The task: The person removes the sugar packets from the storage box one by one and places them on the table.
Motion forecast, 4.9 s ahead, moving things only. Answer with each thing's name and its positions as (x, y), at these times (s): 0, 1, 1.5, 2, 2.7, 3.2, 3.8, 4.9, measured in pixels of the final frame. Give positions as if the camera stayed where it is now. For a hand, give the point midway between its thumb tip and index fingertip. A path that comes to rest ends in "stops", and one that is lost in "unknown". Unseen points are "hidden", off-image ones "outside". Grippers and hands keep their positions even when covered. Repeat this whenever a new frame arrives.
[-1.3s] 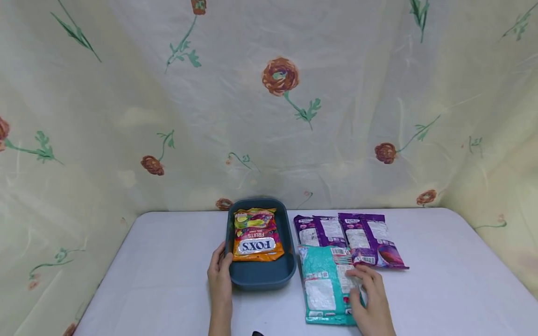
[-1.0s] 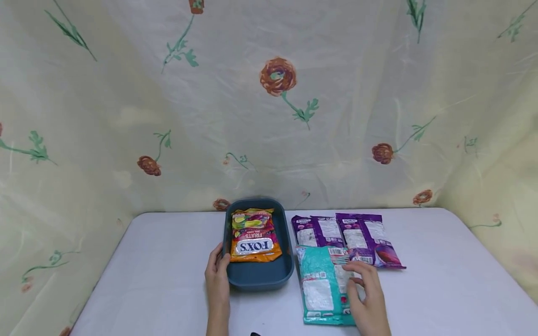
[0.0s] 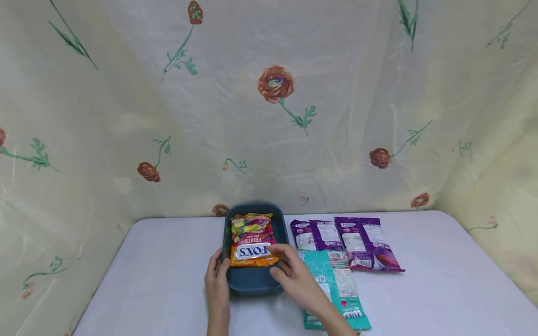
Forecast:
orange Fox's Fruits candy bag: (253, 240) (252, 240) (252, 240) (252, 240) (254, 240) (253, 241) (254, 245) (255, 251)
right hand: (281, 250) (276, 233) (274, 231) (273, 228) (271, 233) stops

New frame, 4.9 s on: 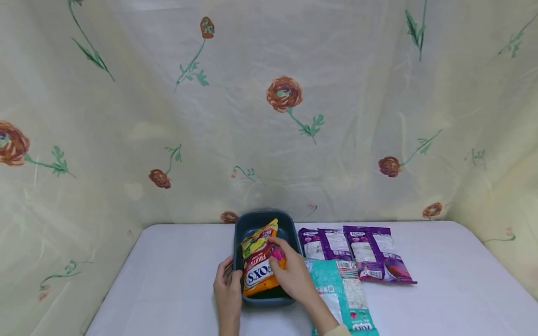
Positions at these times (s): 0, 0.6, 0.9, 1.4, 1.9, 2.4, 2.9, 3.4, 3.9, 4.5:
orange Fox's Fruits candy bag: (262, 259) (272, 256) (272, 256) (276, 256) (284, 256) (296, 254) (306, 256) (318, 258) (331, 260) (345, 264)
right hand: (279, 241) (295, 242) (296, 240) (300, 239) (311, 239) (321, 239) (331, 239) (342, 239) (355, 240) (369, 243)

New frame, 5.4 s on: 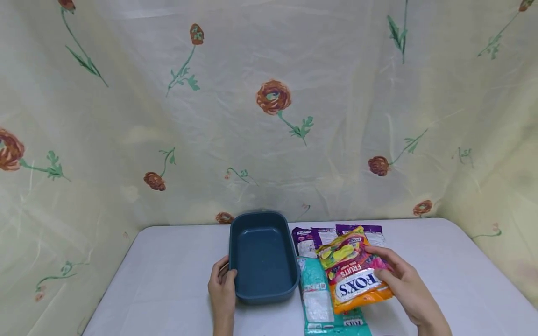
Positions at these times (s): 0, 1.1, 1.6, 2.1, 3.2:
orange Fox's Fruits candy bag: (353, 271) (374, 278) (380, 283) (381, 287) (385, 298)
right hand: (373, 249) (394, 260) (400, 264) (397, 266) unknown

